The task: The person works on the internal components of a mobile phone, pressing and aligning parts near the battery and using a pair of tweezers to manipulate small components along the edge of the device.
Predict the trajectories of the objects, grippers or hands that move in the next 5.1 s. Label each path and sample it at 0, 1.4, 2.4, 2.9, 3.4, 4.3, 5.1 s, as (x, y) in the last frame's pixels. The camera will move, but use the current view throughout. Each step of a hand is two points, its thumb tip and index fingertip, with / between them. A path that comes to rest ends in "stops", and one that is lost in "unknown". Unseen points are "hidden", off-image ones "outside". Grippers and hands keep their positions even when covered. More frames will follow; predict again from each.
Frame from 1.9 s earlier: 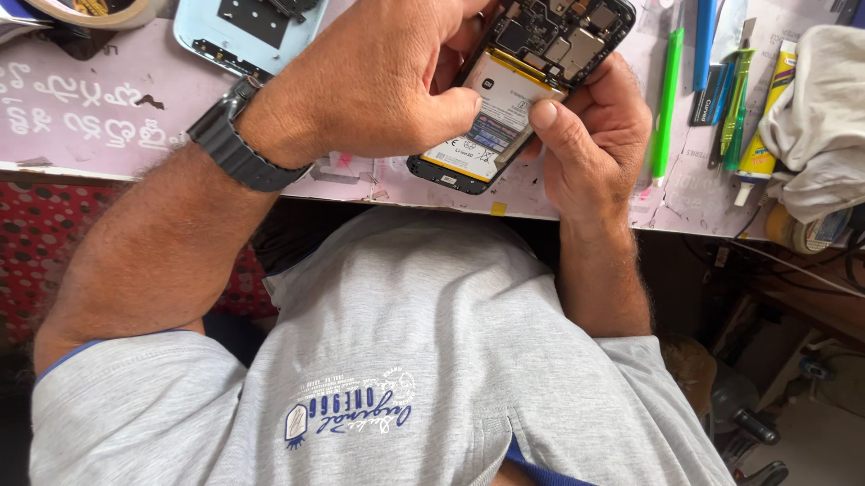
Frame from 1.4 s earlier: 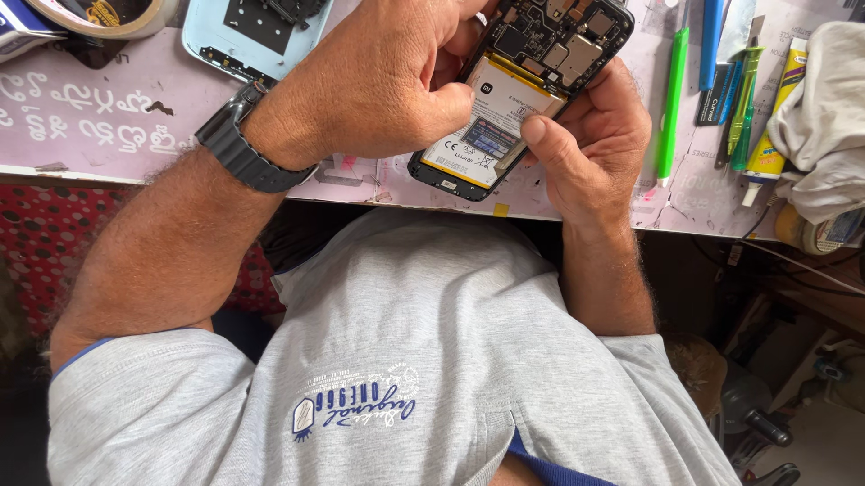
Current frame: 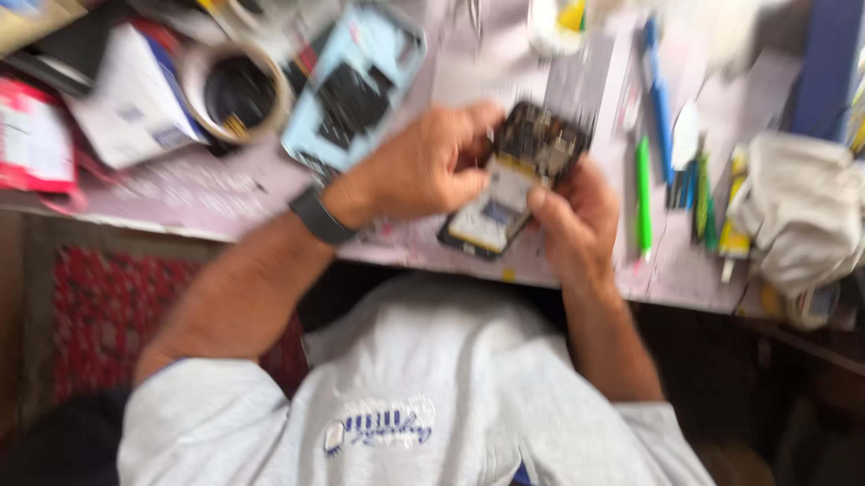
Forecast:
opened smartphone with exposed battery: (515, 180) (505, 209) (503, 201) (495, 202) (493, 197) (499, 191) (512, 191)
left hand: (491, 178)/(527, 135) outside unknown
right hand: (537, 193)/(543, 147) (535, 210)/(529, 183) (526, 199)/(520, 177) (521, 202)/(514, 173) (520, 197)/(514, 169) (521, 191)/(517, 172) (535, 203)/(528, 173)

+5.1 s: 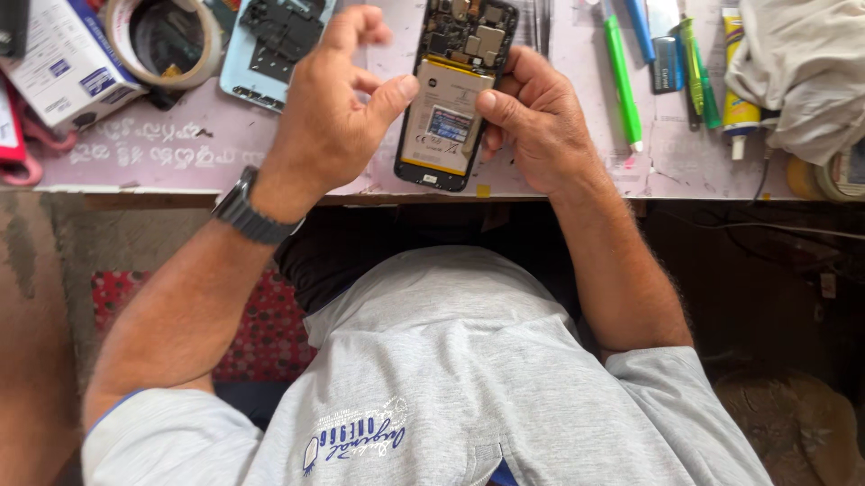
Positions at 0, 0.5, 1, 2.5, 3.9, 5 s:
opened smartphone with exposed battery: (456, 89) (453, 95) (440, 92) (438, 94) (441, 90) (437, 98)
left hand: (413, 81)/(383, 12) (430, 92)/(442, 60) (424, 87)/(433, 56) (416, 105)/(430, 61) (416, 104)/(430, 60) (427, 82)/(431, 73)
right hand: (481, 94)/(473, 66) (476, 104)/(473, 69) (474, 98)/(477, 53) (522, 72)/(536, 30) (534, 78)/(536, 67) (453, 78)/(452, 55)

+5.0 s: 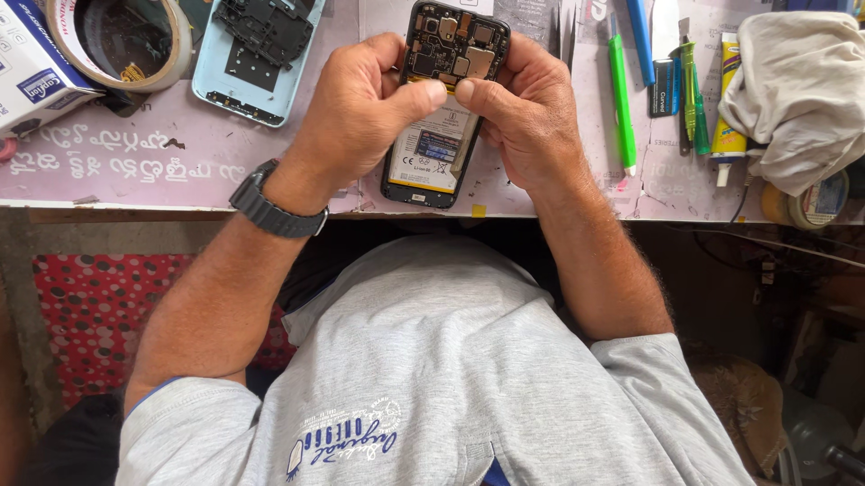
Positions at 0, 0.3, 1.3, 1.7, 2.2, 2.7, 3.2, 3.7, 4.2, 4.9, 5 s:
opened smartphone with exposed battery: (445, 105) (440, 108) (435, 128) (433, 138) (430, 128) (481, 97) (491, 88) (433, 63) (425, 58) (430, 60) (431, 62)
left hand: (436, 89)/(439, 75) (438, 77)/(439, 79) (426, 27)/(440, 51) (429, 38)/(443, 60) (409, 24)/(426, 50) (496, 122)/(459, 2) (490, 144)/(510, 24) (406, 60)/outside (363, 32)/(464, 12) (364, 34)/(468, 8) (372, 44)/(467, 9)
right hand: (465, 85)/(464, 56) (459, 87)/(461, 54) (467, 73)/(457, 61) (478, 57)/(469, 71) (457, 96)/(450, 71) (504, 71)/(498, 45) (497, 95)/(496, 65) (490, 129)/(525, 107) (481, 130)/(507, 119) stops

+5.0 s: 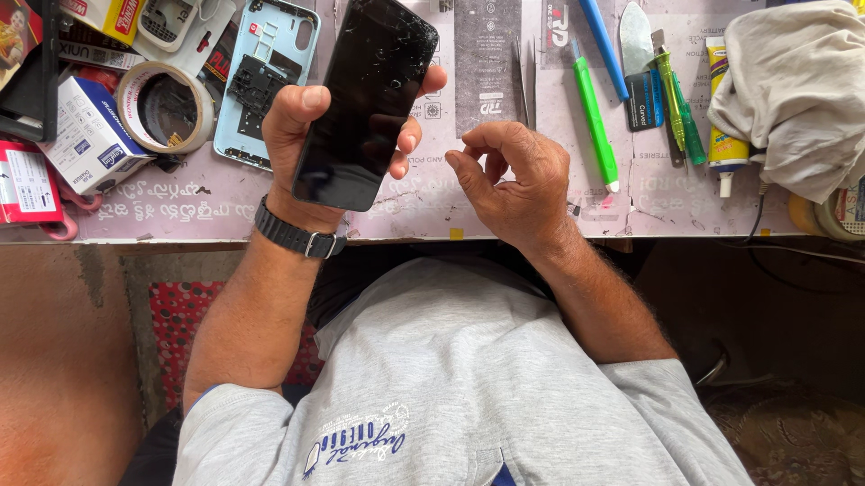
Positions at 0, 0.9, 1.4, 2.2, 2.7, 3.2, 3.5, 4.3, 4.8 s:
opened smartphone with exposed battery: (366, 104) (417, 114) (398, 131) (370, 103) (371, 96) (354, 107) stops
left hand: (317, 97)/(405, 53) (446, 167)/(416, 56) (405, 140)/(403, 112) (377, 108)/(349, 81) (379, 102)/(340, 79) (353, 159)/(319, 172) (347, 161)/(321, 189) (356, 190)/(332, 213) (340, 199)/(318, 217)
right hand: (448, 154)/(468, 144) (431, 111)/(427, 102) (413, 102)/(414, 84) (449, 115)/(465, 80) (455, 116)/(467, 93) (434, 124)/(445, 113) (413, 128)/(425, 125) (428, 153)/(438, 153) (418, 139)/(435, 134)

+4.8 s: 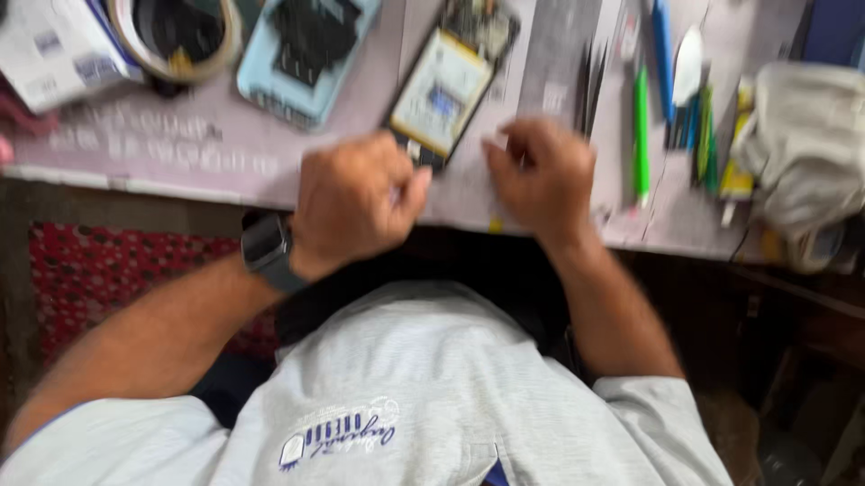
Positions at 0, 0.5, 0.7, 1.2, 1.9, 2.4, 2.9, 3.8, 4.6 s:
left hand: (425, 179)/(399, 192) (417, 180)/(391, 198) (437, 188)/(401, 167) (445, 184)/(402, 125) (428, 170)/(384, 118) (417, 166)/(378, 115) (423, 163)/(385, 120) (460, 178)/(409, 126) (464, 173)/(407, 136)
right hand: (491, 144)/(511, 141) (478, 154)/(489, 153) (476, 156)/(490, 152) (478, 160)/(494, 154) (488, 157)/(503, 150) stops

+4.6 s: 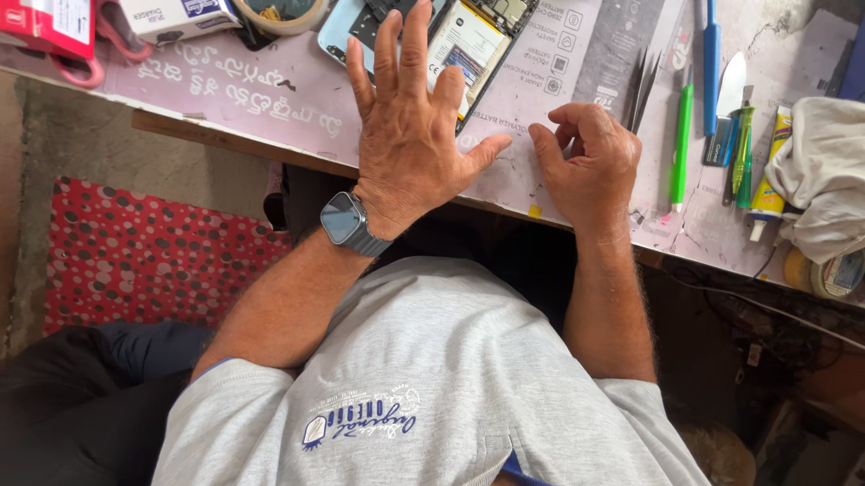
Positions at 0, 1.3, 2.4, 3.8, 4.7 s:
left hand: (509, 139)/(455, 87) (482, 118)/(444, 67) (479, 113)/(440, 56) (484, 121)/(442, 63) (475, 122)/(442, 76)

